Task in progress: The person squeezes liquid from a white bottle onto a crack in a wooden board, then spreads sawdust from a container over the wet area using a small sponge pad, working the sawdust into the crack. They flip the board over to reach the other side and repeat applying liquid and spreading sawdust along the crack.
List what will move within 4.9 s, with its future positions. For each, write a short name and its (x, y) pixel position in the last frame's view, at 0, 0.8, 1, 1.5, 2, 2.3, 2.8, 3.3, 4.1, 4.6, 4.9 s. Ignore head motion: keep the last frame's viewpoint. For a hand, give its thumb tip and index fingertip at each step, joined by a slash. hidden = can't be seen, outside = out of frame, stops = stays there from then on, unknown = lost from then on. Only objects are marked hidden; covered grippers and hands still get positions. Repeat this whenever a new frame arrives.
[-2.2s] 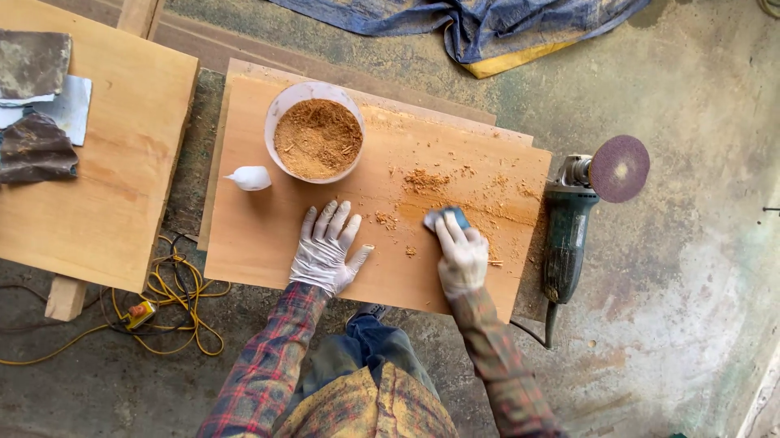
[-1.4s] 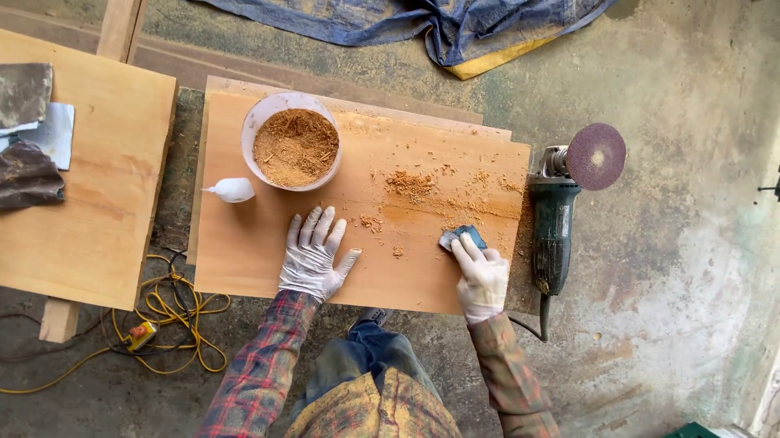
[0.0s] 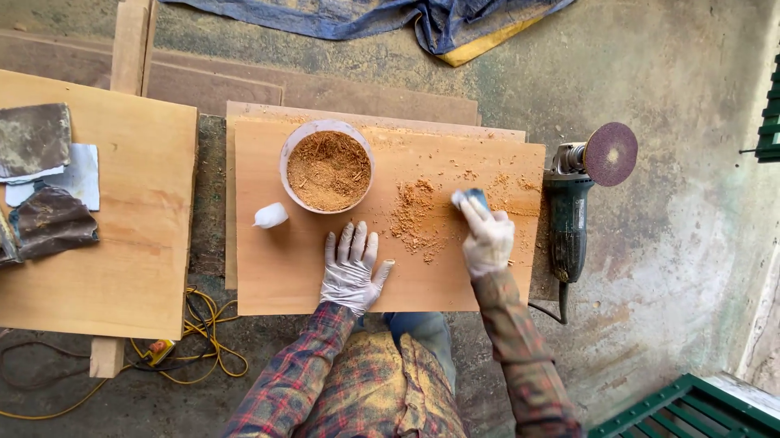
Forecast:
small blue and white sponge pad: (469, 200) (456, 204) (459, 236) (449, 211) (472, 201) (468, 204) (467, 191) (464, 226) (464, 227) (403, 234) (456, 224)
right hand: (469, 224)/(451, 207) (463, 223)/(456, 206) (475, 255)/(459, 236) (458, 224)/(458, 211) (470, 224)/(467, 210) (466, 223)/(464, 212) (467, 212)/(457, 196) (471, 244)/(459, 227) (470, 230)/(464, 221) (415, 251)/(404, 238) (451, 233)/(447, 219)

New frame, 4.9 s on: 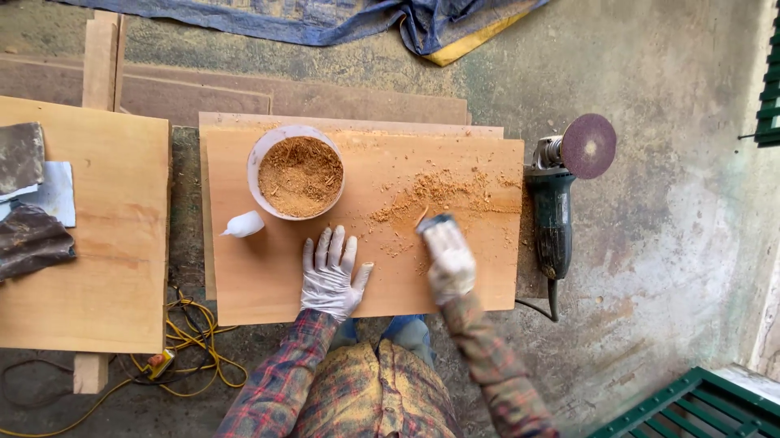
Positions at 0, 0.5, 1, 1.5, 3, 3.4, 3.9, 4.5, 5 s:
small blue and white sponge pad: (434, 224) (417, 213) (436, 230) (454, 202) (467, 224) (435, 205) (420, 233) (447, 201) (436, 232)
right hand: (430, 232)/(425, 219) (429, 231)/(418, 217) (448, 234)/(433, 224) (462, 216)/(447, 207) (477, 224)/(470, 219) (447, 211)/(440, 205) (439, 236)/(423, 231) (454, 225)/(444, 211) (446, 238)/(434, 227)

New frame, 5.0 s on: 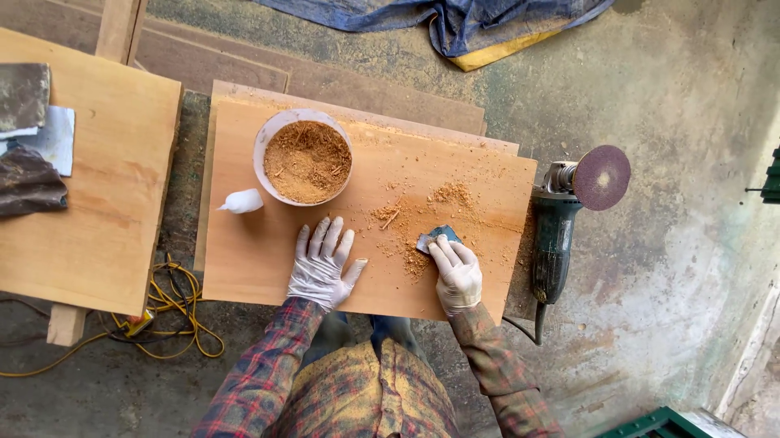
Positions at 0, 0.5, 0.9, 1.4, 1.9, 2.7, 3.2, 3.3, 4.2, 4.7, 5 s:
small blue and white sponge pad: (436, 238) (403, 260) (428, 226) (428, 204) (458, 216) (420, 207) (455, 222) (454, 240) (484, 214) (516, 234) (510, 224)
right hand: (446, 245)/(435, 233) (414, 261)/(407, 252) (442, 241)/(431, 229) (441, 221)/(427, 207) (468, 229)/(451, 225) (437, 229)/(424, 215) (459, 235)/(454, 225) (462, 251)/(457, 241) (489, 238)/(482, 224) (513, 253)/(504, 242) (515, 242)/(507, 230)

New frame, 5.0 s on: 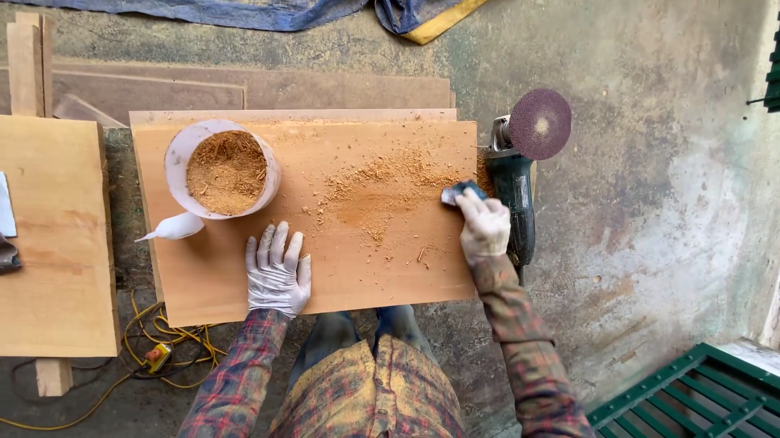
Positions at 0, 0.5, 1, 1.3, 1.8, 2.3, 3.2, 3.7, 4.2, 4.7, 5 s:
small blue and white sponge pad: (461, 193) (424, 218) (403, 215) (391, 150) (344, 166) (326, 152) (359, 230) (417, 194) (378, 247) (382, 211) (409, 216)
left hand: (307, 258)/(298, 234) (308, 257)/(298, 234) (307, 257)/(297, 234) (306, 256)/(296, 232) (308, 257)/(297, 233) (301, 254)/(287, 236) (293, 273)/(285, 246) stops
right hand: (469, 210)/(458, 200) (433, 223)/(424, 215) (421, 217)/(399, 211) (392, 163)/(385, 160) (366, 182)/(348, 172) (344, 170)/(324, 164) (364, 230)/(360, 221) (415, 206)/(411, 196) (385, 245)/(379, 239) (393, 213)/(391, 205) (416, 218)/(413, 210)

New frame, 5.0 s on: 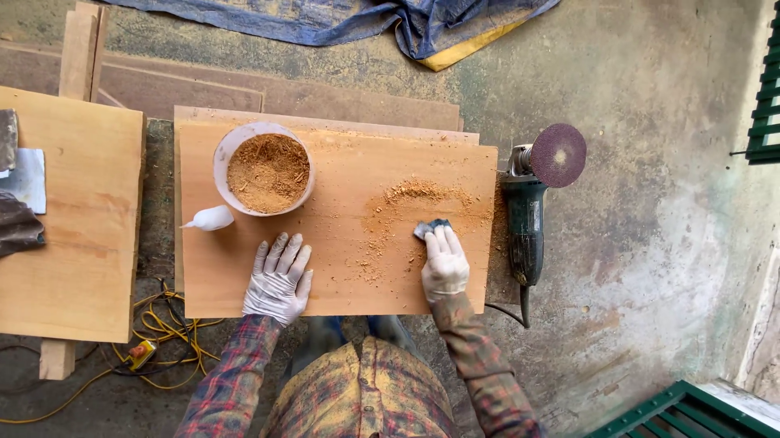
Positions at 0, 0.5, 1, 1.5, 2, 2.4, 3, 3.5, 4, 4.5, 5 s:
small blue and white sponge pad: (430, 229) (435, 238) (461, 236) (465, 193) (423, 239) (448, 189) (362, 265) (428, 163) (325, 256) (397, 236) (420, 192)
right hand: (437, 231)/(435, 224) (440, 244)/(436, 237) (471, 245)/(465, 238) (472, 203)/(466, 195) (428, 253)/(419, 244) (448, 199)/(441, 189) (381, 274)/(368, 263) (417, 178)/(412, 172) (351, 267)/(333, 255) (409, 236)/(405, 230) (430, 204)/(419, 197)

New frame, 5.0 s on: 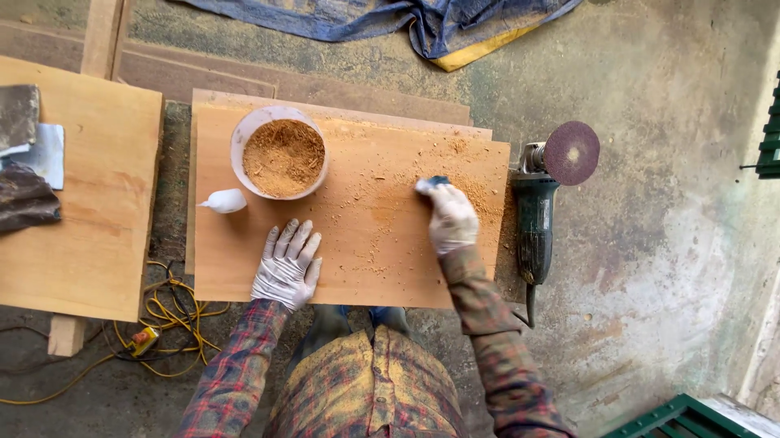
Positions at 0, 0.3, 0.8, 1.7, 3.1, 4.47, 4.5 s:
small blue and white sponge pad: (431, 185) (448, 192) (391, 170) (379, 217) (423, 203) (485, 222) (488, 211)
right hand: (441, 198)/(431, 190) (446, 201)/(442, 195) (408, 181)/(396, 175) (398, 227)/(382, 219) (434, 220)/(426, 209) (489, 233)/(486, 226) (493, 222)/(490, 216)

